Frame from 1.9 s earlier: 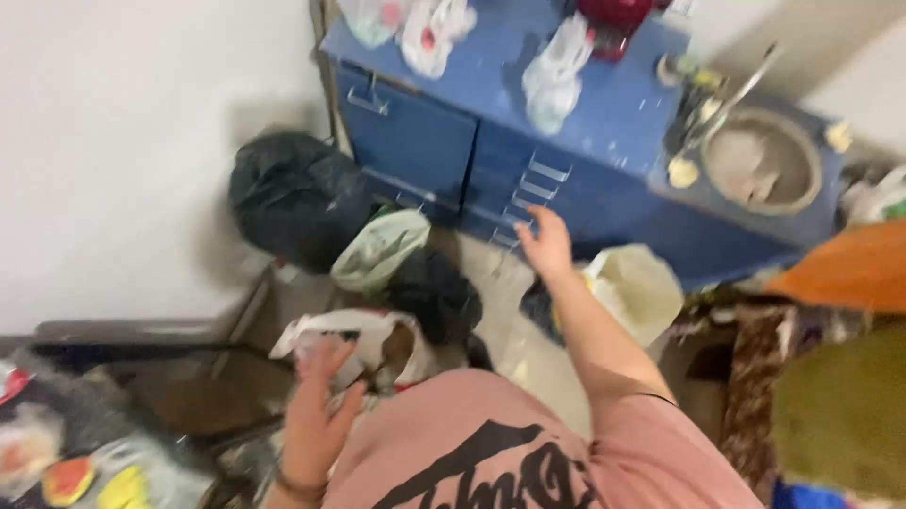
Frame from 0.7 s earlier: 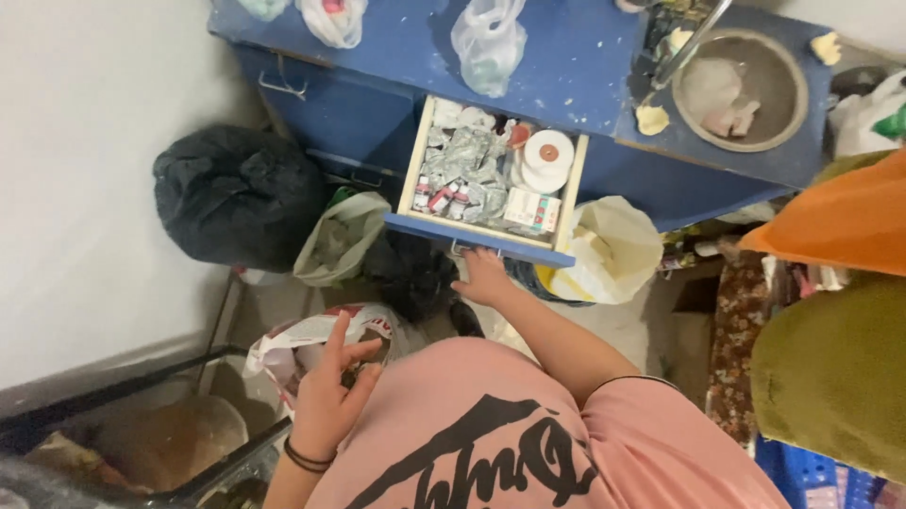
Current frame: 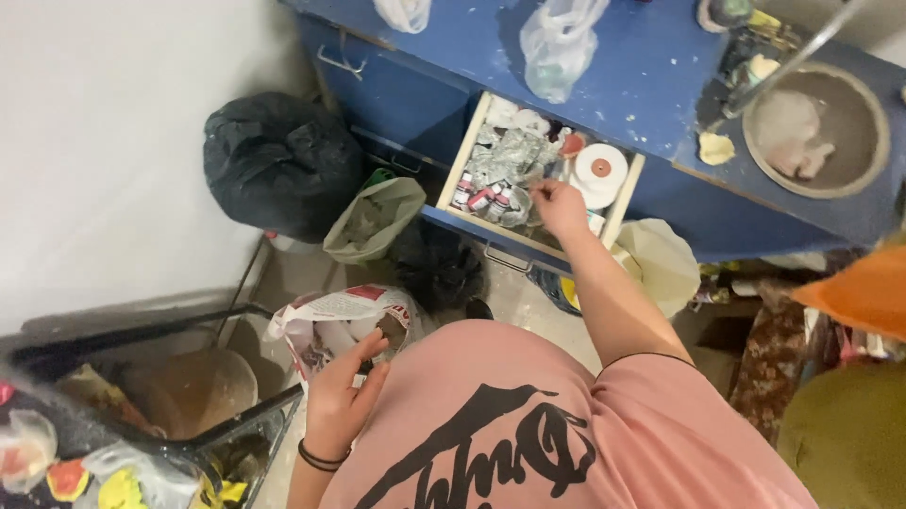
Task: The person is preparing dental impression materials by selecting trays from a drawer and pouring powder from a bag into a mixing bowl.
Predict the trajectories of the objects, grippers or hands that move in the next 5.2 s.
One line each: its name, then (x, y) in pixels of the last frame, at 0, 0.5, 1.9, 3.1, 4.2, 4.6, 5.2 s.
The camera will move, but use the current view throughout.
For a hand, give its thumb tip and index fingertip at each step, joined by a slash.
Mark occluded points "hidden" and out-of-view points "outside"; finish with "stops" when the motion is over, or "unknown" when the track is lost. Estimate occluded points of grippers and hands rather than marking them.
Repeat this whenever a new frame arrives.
silver metal impression tray: hidden hidden (463, 256) (494, 236) outside outside outside
tarnished perforated metal impression tray: hidden hidden (555, 188) (563, 183) (212, 470) (217, 455) (197, 463)
left hand: (383, 366)/(377, 333) (387, 370)/(379, 340) (460, 247)/(458, 238) (432, 207)/(495, 212) outside outside outside
right hand: (535, 191)/(531, 191) (517, 176)/(506, 139) (572, 195)/(582, 194) (580, 191)/(595, 190) (225, 458)/(227, 452) (229, 446)/(236, 442) (206, 452)/(210, 448)

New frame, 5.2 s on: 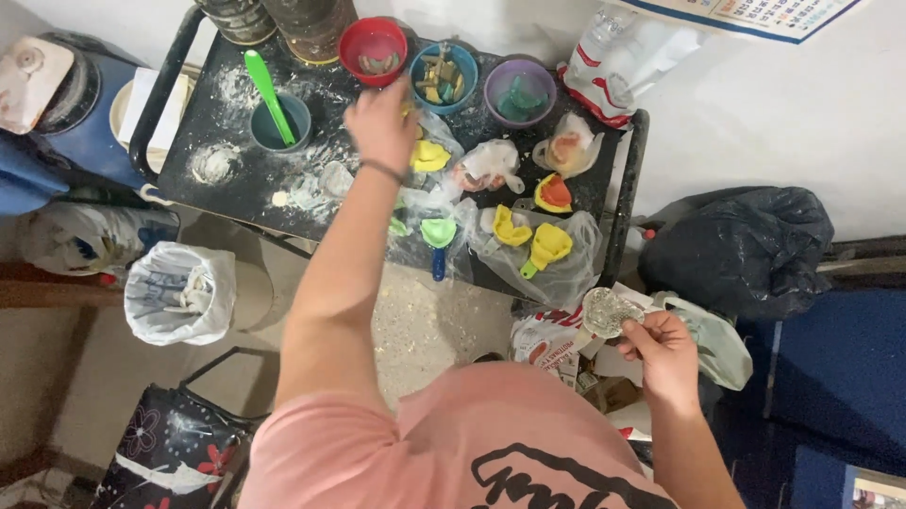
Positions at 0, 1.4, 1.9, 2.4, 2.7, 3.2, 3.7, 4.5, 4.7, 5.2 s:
tarnished perforated metal impression tray: (609, 311) (641, 312) (653, 320) (687, 340) (719, 371) (744, 451) (831, 497) outside outside outside
yellow and teal dental cast on articulator: (443, 78) (429, 52) (438, 36) (456, 78) (460, 83) (460, 83) hidden hidden hidden hidden
left hand: (424, 112)/(411, 77) (397, 20)/(416, 20) outside (455, 63)/(453, 50) (453, 69)/(450, 47) (765, 480)/(795, 441) outside/(829, 495) outside outside outside
right hand: (627, 322)/(638, 329) (661, 325)/(673, 331) (674, 331)/(685, 340) (708, 354)/(718, 368) (740, 390)/(754, 409) (764, 474)/(779, 480) outside outside outside outside

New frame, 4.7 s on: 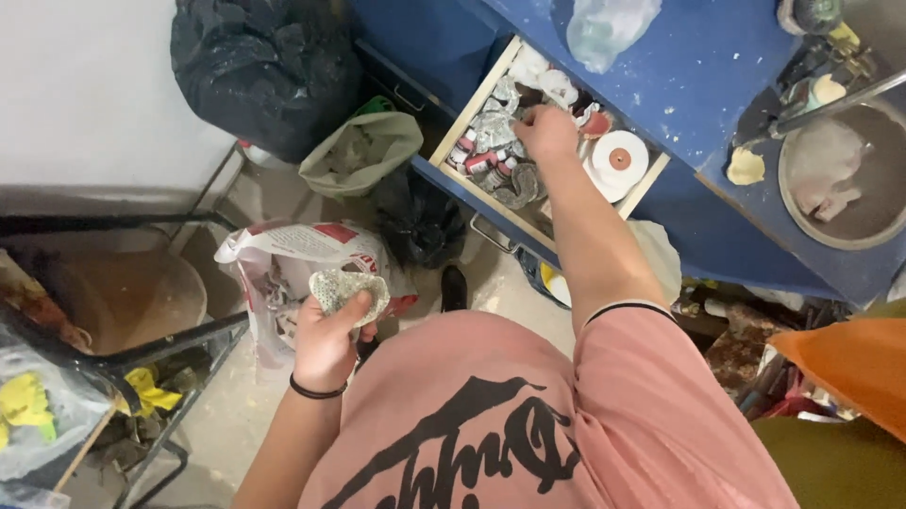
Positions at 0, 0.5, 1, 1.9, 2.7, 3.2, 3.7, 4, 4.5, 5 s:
tarnished perforated metal impression tray: (348, 293) (363, 285) (352, 293) (328, 285) (357, 286) (379, 288) (385, 294) (389, 297) (403, 279) (409, 268)
small perforated silver impression tray: hidden hidden hidden hidden hidden (533, 185) (568, 157) (584, 151) (564, 160) (558, 163)
left hand: (367, 289)/(363, 299) (372, 282)/(370, 295) (365, 291)/(358, 292) (341, 281)/(333, 281) (371, 282)/(364, 288) (392, 287)/(383, 289) (397, 293)/(389, 293) (401, 295)/(394, 296) (371, 270)/(411, 259) (321, 258)/(411, 249)
right hand: (513, 122)/(524, 128) (543, 175)/(557, 176) (546, 158)/(551, 138) (566, 137)/(572, 133) (555, 155)/(571, 138) (544, 182)/(553, 176) (585, 164)/(591, 162) (595, 161)/(600, 159) (582, 170)/(586, 163) (577, 173)/(581, 168)

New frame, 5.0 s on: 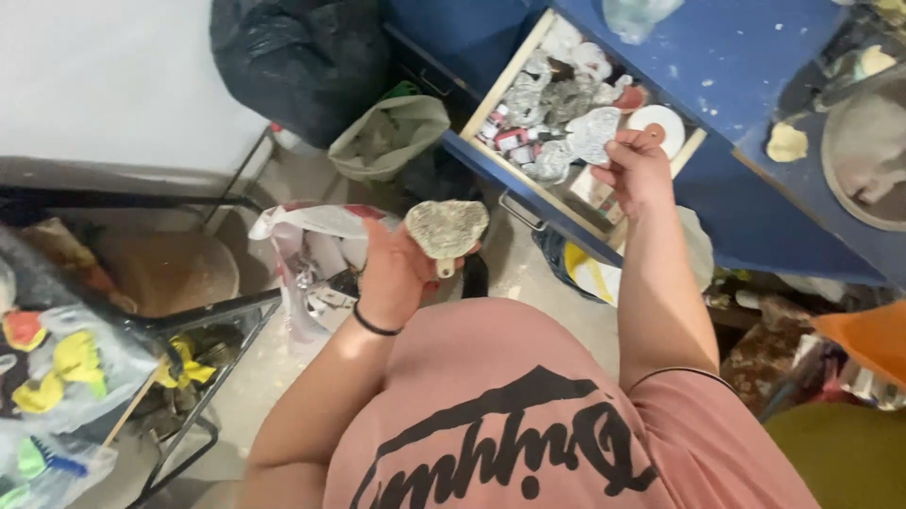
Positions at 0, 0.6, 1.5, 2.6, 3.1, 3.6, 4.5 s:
tarnished perforated metal impression tray: (446, 228) (341, 257) outside hidden hidden hidden hidden
small perforated silver impression tray: (592, 134) (457, 167) (246, 275) (456, 230) (472, 216) (466, 212) (470, 220)
left hand: (362, 214)/(448, 210) (351, 271)/(327, 245) outside (451, 251)/(427, 199) (469, 224)/(461, 202) (464, 221)/(456, 200) (466, 222)/(460, 208)
right hand: (611, 144)/(615, 139) (470, 167)/(471, 162) (257, 268)/(251, 262) (475, 228)/(475, 220) (547, 119)/(541, 119) (575, 91)/(574, 85) (568, 114)/(562, 90)

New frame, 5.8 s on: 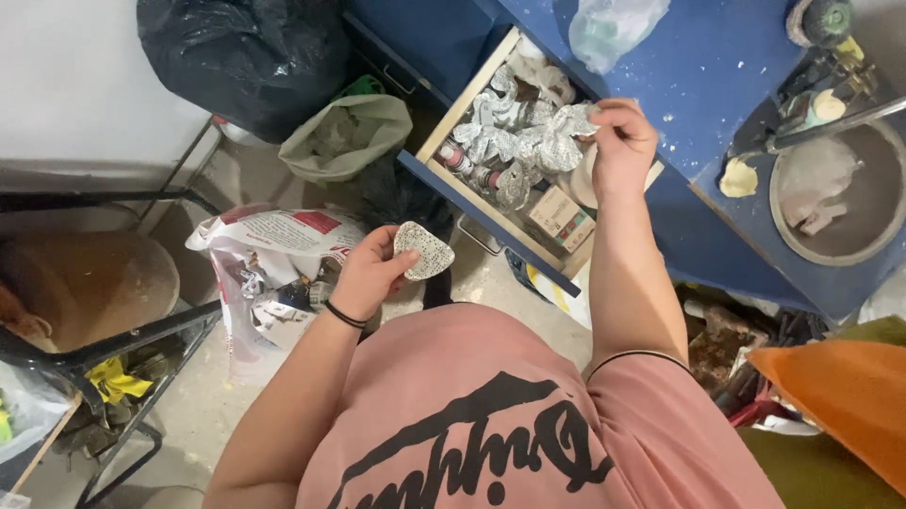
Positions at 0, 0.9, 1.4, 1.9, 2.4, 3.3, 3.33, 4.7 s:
small perforated silver impression tray: (423, 250) (426, 252) (409, 257) (418, 257) (417, 262) (411, 264) (411, 264) hidden
white impression tray: (554, 83) (554, 83) (514, 79) (540, 100) hidden hidden hidden hidden
left hand: (417, 254)/(412, 236) (421, 256)/(413, 236) (403, 259)/(400, 242) (412, 260)/(408, 242) (411, 264)/(406, 248) (406, 266)/(399, 251) (406, 265)/(399, 250) (168, 370)/(174, 362)
right hand: (591, 112)/(595, 116) (538, 114)/(521, 107) (511, 106)/(514, 86) (556, 97)/(549, 101) (517, 91)/(509, 95) (462, 146)/(486, 103) (465, 142)/(483, 106) (166, 354)/(178, 361)

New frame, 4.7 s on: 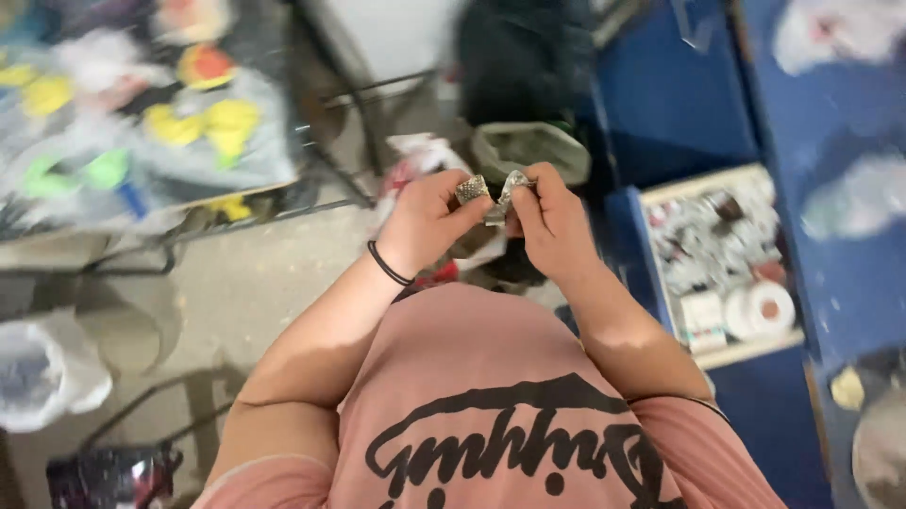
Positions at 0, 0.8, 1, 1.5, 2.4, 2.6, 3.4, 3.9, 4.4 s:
U-shaped metal impression tray: (494, 194) (115, 236) (103, 237) (105, 238) (121, 238) (113, 231) outside hidden hidden
left hand: (481, 201)/(477, 200) (59, 261)/(76, 265) (53, 267)/(76, 280) (55, 256)/(63, 251) (52, 241)/(88, 250) (69, 260)/(86, 265) (26, 214)/(24, 213) (445, 233)/(426, 205) (598, 234)/(613, 216)
right hand: (519, 188)/(515, 199) (69, 258)/(113, 287) (72, 265)/(105, 286) (83, 265)/(115, 283) (82, 252)/(108, 284) (73, 252)/(97, 280) (260, 220)/(256, 220) (407, 223)/(419, 189) (665, 284)/(672, 277)

